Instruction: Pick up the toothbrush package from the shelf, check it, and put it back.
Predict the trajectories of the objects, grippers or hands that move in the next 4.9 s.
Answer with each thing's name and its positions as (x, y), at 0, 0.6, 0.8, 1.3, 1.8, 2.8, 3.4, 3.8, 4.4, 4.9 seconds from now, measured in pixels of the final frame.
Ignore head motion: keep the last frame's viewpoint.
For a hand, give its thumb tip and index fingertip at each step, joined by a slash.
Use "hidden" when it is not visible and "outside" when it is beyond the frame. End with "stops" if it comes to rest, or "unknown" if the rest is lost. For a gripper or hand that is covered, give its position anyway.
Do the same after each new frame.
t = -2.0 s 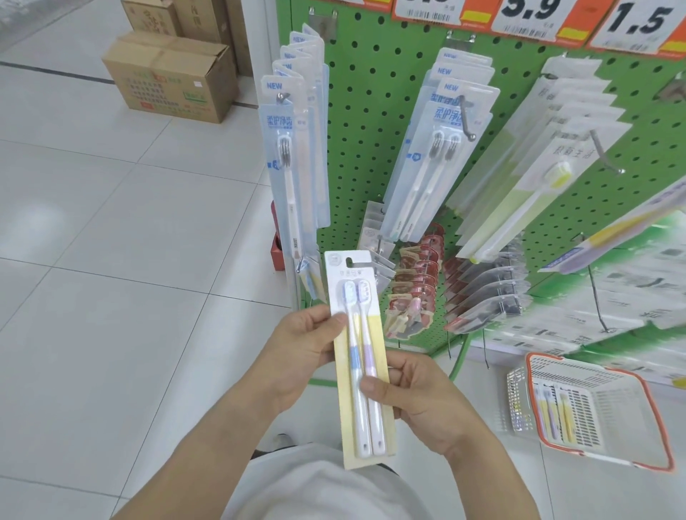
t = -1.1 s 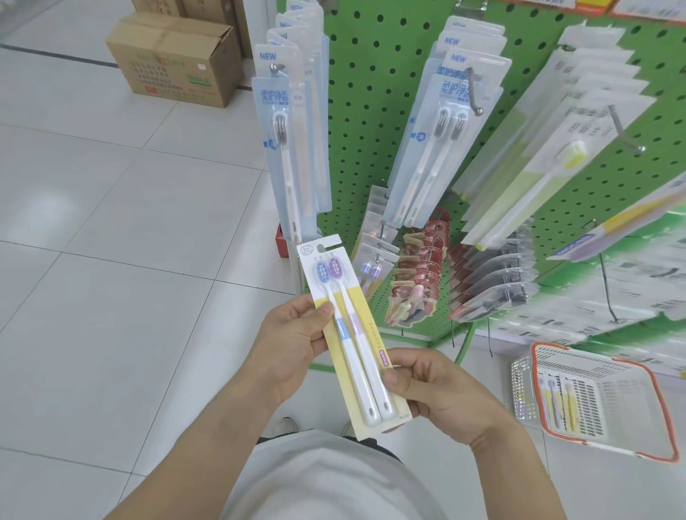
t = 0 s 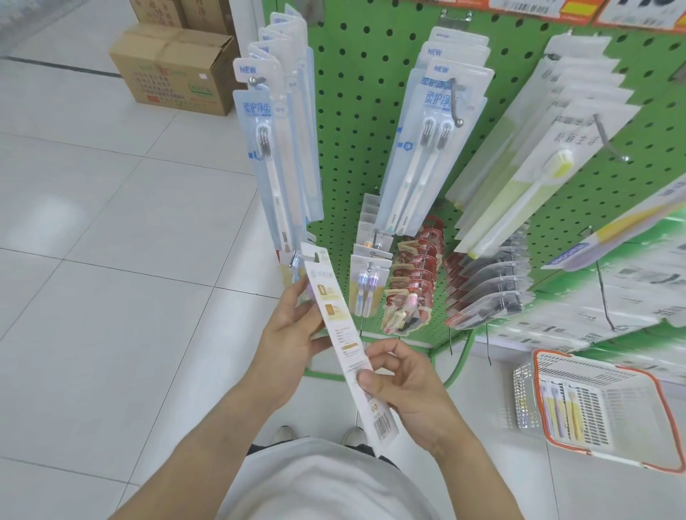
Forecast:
yellow toothbrush twin pack with blue and purple brushes: (347, 345) (361, 352) (362, 354) (354, 362) (346, 367) (334, 341) (346, 318) (333, 332) (358, 327) (349, 333)
left hand: (326, 305)/(327, 279) (325, 294)/(333, 289) (326, 293)/(335, 289) (339, 297)/(335, 292) (340, 329)/(331, 295) (344, 352)/(343, 336) (350, 368)/(351, 333) (346, 359)/(348, 341) (363, 375)/(358, 345) (354, 288)/(352, 254)
right hand: (356, 381)/(365, 360) (371, 362)/(374, 366) (370, 362)/(373, 366) (364, 381)/(369, 379) (354, 383)/(357, 377) (369, 391)/(361, 359) (381, 375)/(374, 359) (376, 383)/(372, 373) (356, 317)/(348, 333) (364, 317)/(347, 308)

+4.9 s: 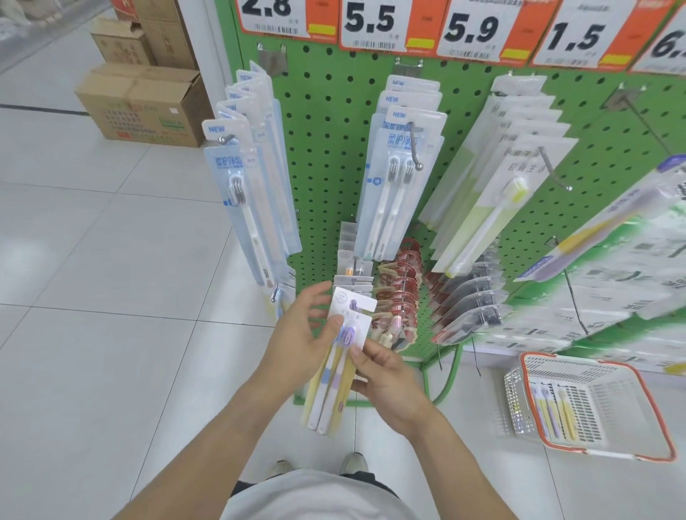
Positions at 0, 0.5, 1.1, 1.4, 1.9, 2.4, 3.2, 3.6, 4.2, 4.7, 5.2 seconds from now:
yellow toothbrush twin pack with blue and purple brushes: (337, 365) (337, 356) (339, 320) (347, 317) stops
yellow toothbrush twin pack with orange and gray brushes: hidden hidden hidden hidden hidden hidden hidden (319, 301) (309, 375) (332, 400) (320, 397)
left hand: (338, 317)/(333, 284) (333, 305)/(338, 287) (335, 300)/(340, 287) (330, 288)/(333, 274) (335, 253)/(340, 250) (333, 260)/(339, 263) (314, 277)/(324, 284) (306, 295)/(305, 305) (263, 332)/(266, 341) (302, 351)/(326, 365) (312, 371)/(326, 361)
right hand: (350, 346)/(333, 337) (354, 338)/(339, 345) (382, 289)/(375, 272) (366, 288)/(360, 279) (367, 292)/(363, 284) (371, 291)/(363, 288) (370, 290)/(361, 285) (367, 289)/(360, 294) (323, 354)/(330, 335) (330, 403)/(324, 389) (317, 429)/(311, 410)

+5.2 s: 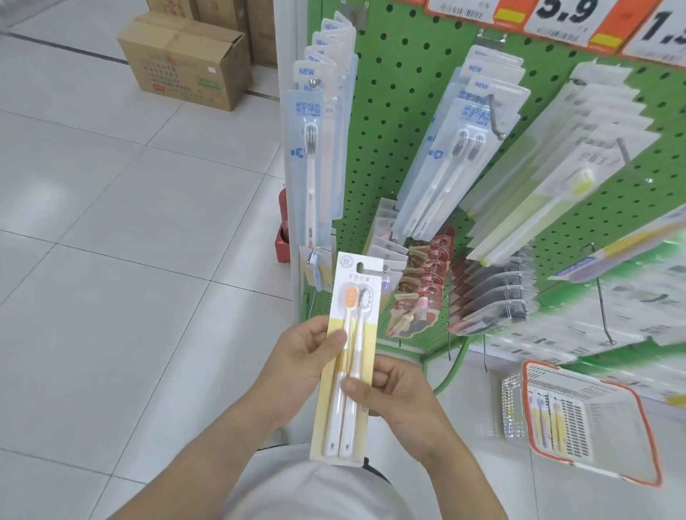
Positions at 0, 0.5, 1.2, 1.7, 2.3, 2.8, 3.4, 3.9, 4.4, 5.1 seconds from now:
yellow toothbrush twin pack with orange and gray brushes: (348, 357) (345, 342) (352, 343) (351, 336) (360, 353) (379, 366) (377, 371) (382, 375) (383, 368) (412, 330)
left hand: (344, 332)/(357, 325) (329, 331)/(344, 329) (334, 334)/(348, 321) (339, 315)/(344, 308) (347, 320)/(359, 304) (371, 336)/(384, 315) (384, 367)/(381, 320) (387, 381)/(396, 353) (381, 394)/(392, 375) (378, 407)/(391, 379)
right hand: (344, 385)/(338, 367) (344, 390)/(339, 376) (364, 402)/(349, 390) (352, 379)/(361, 365) (387, 334)/(396, 319) (398, 310)/(390, 297) (427, 304)/(391, 302) (394, 329)/(393, 309) (386, 339)/(397, 303) (429, 311)/(434, 281)

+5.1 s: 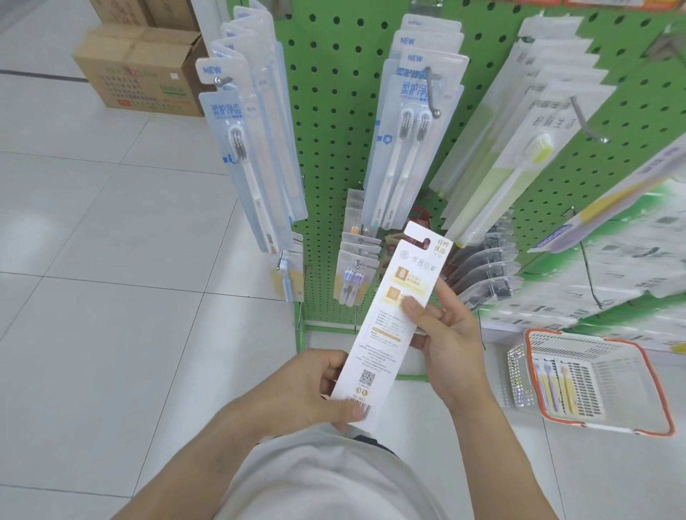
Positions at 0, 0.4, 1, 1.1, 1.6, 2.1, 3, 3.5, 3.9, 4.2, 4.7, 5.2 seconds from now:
yellow toothbrush twin pack with orange and gray brushes: (390, 325) (389, 337) (356, 369) (356, 372) (332, 370) (321, 356) (350, 322) (367, 300) (365, 284) stops
left hand: (361, 411)/(373, 379) (357, 417)/(370, 387) (350, 357)/(358, 353) (351, 357)/(359, 353) (344, 338)/(369, 352) (339, 347)/(329, 339) (336, 316)/(334, 290) (344, 255)/(343, 252) (346, 230)/(347, 220) (343, 218)/(342, 205) (357, 224)/(352, 219) (349, 219)/(345, 221)
right hand: (404, 304)/(406, 272) (403, 309)/(404, 276) (361, 330)/(371, 290) (366, 316)/(371, 291) (360, 315)/(356, 304) (361, 309)/(346, 304) (366, 286)/(359, 306) (370, 266)/(371, 275) (374, 255)/(370, 258) stops

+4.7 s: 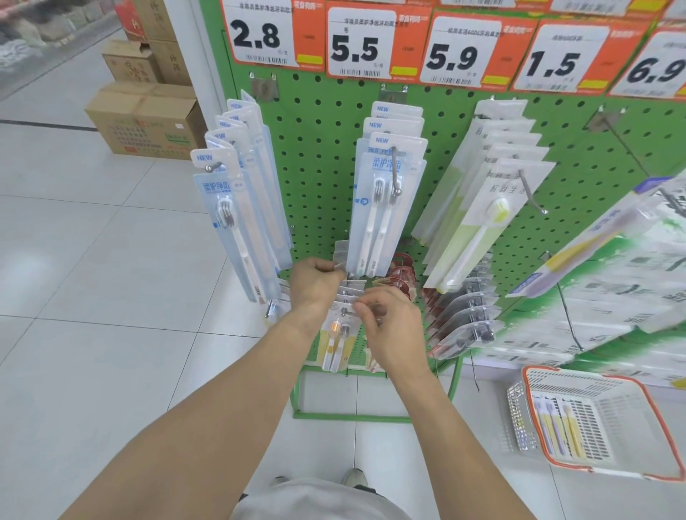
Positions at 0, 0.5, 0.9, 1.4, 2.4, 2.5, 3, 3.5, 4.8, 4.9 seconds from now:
yellow toothbrush twin pack with orange and gray brushes: hidden (337, 276) (328, 284) (322, 301) (335, 397) (337, 402) (335, 398) (324, 396) (332, 372) (334, 370)
left hand: (344, 271)/(338, 267) (336, 266)/(331, 268) (331, 282)/(328, 286) (316, 296)/(316, 302) (292, 326)/(292, 319) (301, 330)/(307, 323) (308, 337)/(328, 339) (311, 356)/(322, 349) (324, 367)/(327, 364) (330, 371)/(329, 368)
right hand: (358, 304)/(356, 305) (359, 303)/(356, 304) (359, 303)/(356, 304) (358, 302)/(355, 302) (340, 373)/(337, 371) (338, 369)/(341, 372) (335, 397)/(332, 388) (324, 409)/(323, 406) (345, 448)/(352, 433) (346, 449)/(352, 432)

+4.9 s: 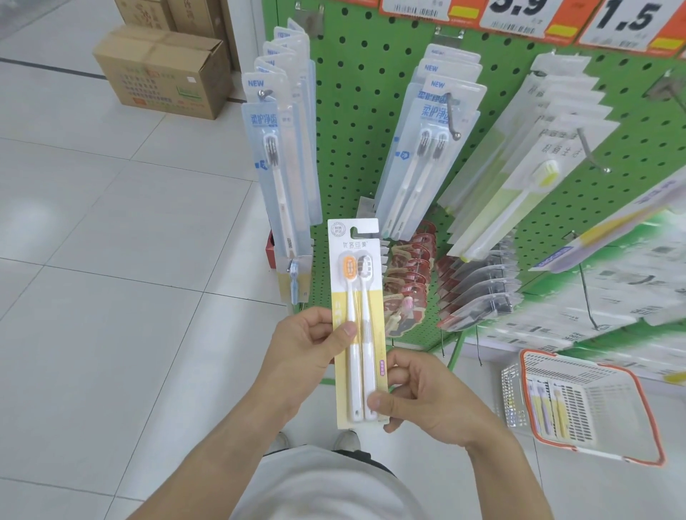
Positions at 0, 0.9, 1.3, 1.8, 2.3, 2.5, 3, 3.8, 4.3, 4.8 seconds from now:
yellow toothbrush twin pack with orange and gray brushes: (358, 325) (337, 319) (360, 328) (358, 357) (354, 365) (351, 366) (348, 346) (344, 359) (344, 373) (352, 364)
left hand: (356, 324)/(352, 323) (330, 313)/(329, 287) (348, 329)/(356, 303) (355, 319)/(355, 289) (347, 303)/(357, 298) (335, 297)/(351, 300) (341, 315)/(341, 290) (334, 321)/(331, 302) (346, 325)/(348, 313) (325, 305)/(343, 308)
right hand: (366, 399)/(370, 385) (335, 366)/(337, 351) (377, 322)/(386, 313) (378, 343)/(375, 337) (372, 354)/(370, 354) (363, 372)/(368, 357) (352, 363)/(364, 349) (359, 367)/(362, 393) (356, 387)/(358, 386) (361, 369)/(345, 357)

